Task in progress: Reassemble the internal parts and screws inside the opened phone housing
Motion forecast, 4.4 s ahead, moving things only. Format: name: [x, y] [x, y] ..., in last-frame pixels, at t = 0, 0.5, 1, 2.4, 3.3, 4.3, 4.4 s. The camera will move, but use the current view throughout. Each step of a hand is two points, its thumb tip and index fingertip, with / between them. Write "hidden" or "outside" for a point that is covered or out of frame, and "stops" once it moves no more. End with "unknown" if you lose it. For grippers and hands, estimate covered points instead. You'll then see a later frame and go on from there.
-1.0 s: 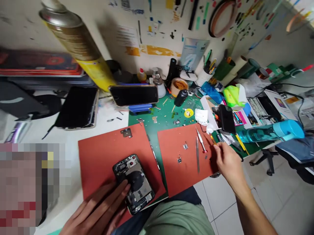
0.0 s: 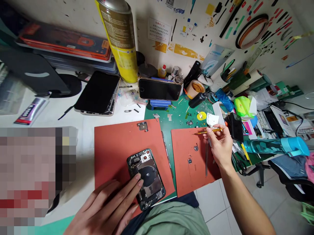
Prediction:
gold precision screwdriver: [209, 131] [166, 173] [138, 196] [135, 208] [124, 216] [134, 210] [131, 214]
left hand: [133, 206]/[144, 186] [139, 201]/[138, 180] [132, 201]/[134, 185] [129, 201]/[134, 193] [129, 200]/[135, 187] [133, 204]/[134, 190] [131, 203]/[133, 193]
right hand: [208, 129]/[213, 127] [176, 166]/[182, 159] [158, 180]/[163, 173] [157, 196]/[161, 189] [154, 197]/[151, 194] [157, 195]/[160, 189] [156, 196]/[159, 192]

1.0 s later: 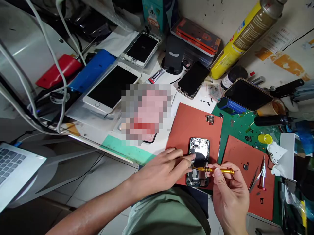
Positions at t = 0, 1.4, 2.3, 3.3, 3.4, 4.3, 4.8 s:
gold precision screwdriver: [213, 170] [216, 179] [214, 180] [219, 180] [218, 181] [215, 181] [215, 181]
left hand: [190, 170]/[192, 159] [188, 168]/[188, 165] [187, 167]/[192, 161] [191, 172]/[192, 162] [190, 170]/[190, 164] [184, 166]/[186, 166] [184, 167]/[187, 166]
right hand: [218, 169]/[221, 166] [213, 181]/[222, 178] [213, 180]/[219, 177] [215, 180]/[224, 178] [214, 181]/[224, 179] [212, 181]/[219, 176] [214, 178]/[221, 176]

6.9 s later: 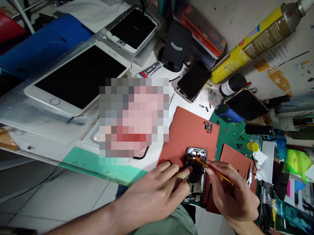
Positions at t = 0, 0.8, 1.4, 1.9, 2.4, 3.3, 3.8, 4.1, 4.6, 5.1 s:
gold precision screwdriver: [214, 170] [207, 167] [208, 168] hidden hidden hidden hidden hidden hidden hidden
left hand: [179, 183]/[178, 187] [183, 186]/[179, 185] [184, 189]/[191, 175] [181, 186]/[193, 178] [176, 188]/[193, 178] [183, 195]/[192, 175] [184, 197]/[192, 176] [182, 199]/[192, 176] [184, 197]/[192, 175] [182, 196]/[192, 176]
right hand: [210, 170]/[217, 167] [206, 158]/[195, 155] [205, 160]/[193, 159] [208, 160]/[196, 161] [209, 159]/[198, 164] [205, 157]/[197, 162] [204, 156]/[194, 158] [203, 156]/[196, 159] [209, 159]/[195, 163] [205, 155]/[198, 165]

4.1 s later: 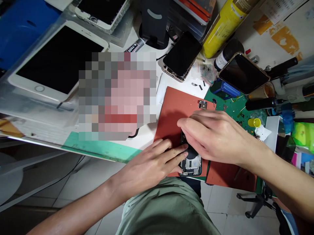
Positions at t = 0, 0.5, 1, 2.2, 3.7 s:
left hand: [180, 173]/[188, 153] [181, 171]/[188, 152] [180, 171]/[188, 153] [180, 168]/[187, 154] [176, 162]/[185, 154]
right hand: [191, 128]/[186, 134] [196, 130]/[184, 136] [192, 126]/[187, 138] [194, 133]/[188, 142] [193, 135]/[184, 137]

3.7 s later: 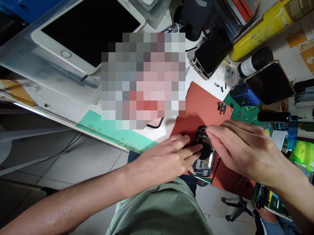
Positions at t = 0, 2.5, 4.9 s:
right hand: [218, 136]/[208, 136] [228, 163]/[229, 159] [231, 146]/[224, 145]

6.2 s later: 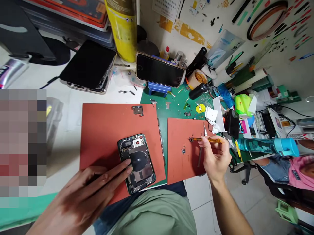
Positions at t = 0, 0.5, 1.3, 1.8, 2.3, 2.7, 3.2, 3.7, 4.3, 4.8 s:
gold precision screwdriver: [207, 140] [206, 142] [143, 169] [139, 195] [141, 192] [140, 191] [141, 189] [150, 185] stops
left hand: [106, 186]/[128, 169] [115, 184]/[131, 167] [109, 188]/[127, 169] [113, 187]/[122, 167] [113, 187]/[123, 171] [114, 186]/[124, 169] [116, 187]/[126, 170] [124, 191]/[123, 180] [124, 189]/[132, 172] [121, 187]/[132, 171]
right hand: [204, 140]/[210, 140] [205, 142]/[212, 142] [142, 167]/[152, 163] [144, 197]/[142, 200] [142, 194]/[144, 194] [146, 192]/[141, 191] [142, 193]/[145, 188] [155, 185]/[156, 181] [151, 186]/[147, 183] [153, 185]/[148, 182]

